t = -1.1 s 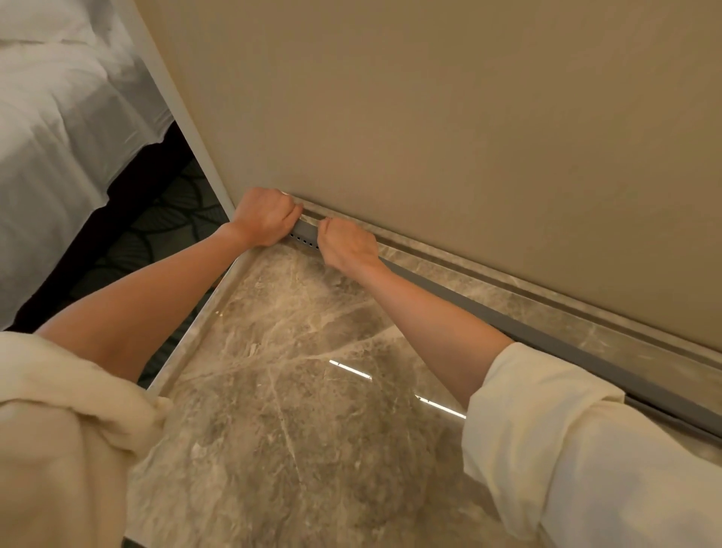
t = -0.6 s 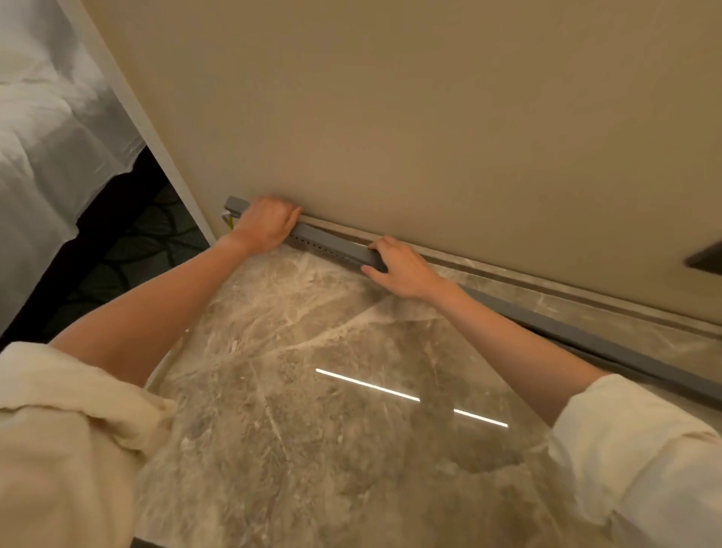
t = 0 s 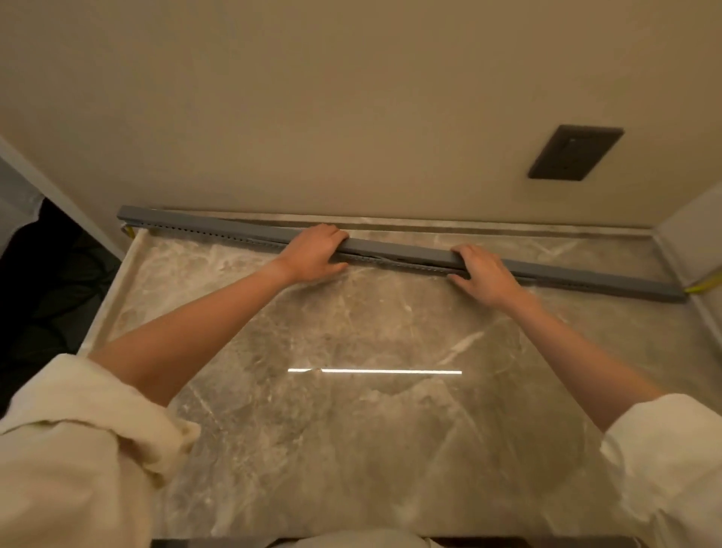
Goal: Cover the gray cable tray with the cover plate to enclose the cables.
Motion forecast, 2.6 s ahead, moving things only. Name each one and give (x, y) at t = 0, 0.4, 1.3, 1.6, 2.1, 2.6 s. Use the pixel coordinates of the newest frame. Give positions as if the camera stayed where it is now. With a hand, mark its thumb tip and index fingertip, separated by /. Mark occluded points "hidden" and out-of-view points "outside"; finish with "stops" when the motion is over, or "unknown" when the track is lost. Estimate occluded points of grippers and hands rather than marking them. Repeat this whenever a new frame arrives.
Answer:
long gray cable tray with cover and cables: (400, 256) (422, 259) (428, 221) stops
left hand: (349, 264)/(345, 238) (383, 263)/(384, 244) (374, 228)/(380, 218) (368, 224)/(381, 217) (373, 225)/(381, 216) (386, 230)/(383, 213)
right hand: (449, 274)/(454, 252) (504, 278)/(509, 265) (512, 234)/(519, 221) (518, 237)/(522, 220) (514, 238)/(518, 220) (514, 237)/(519, 213)

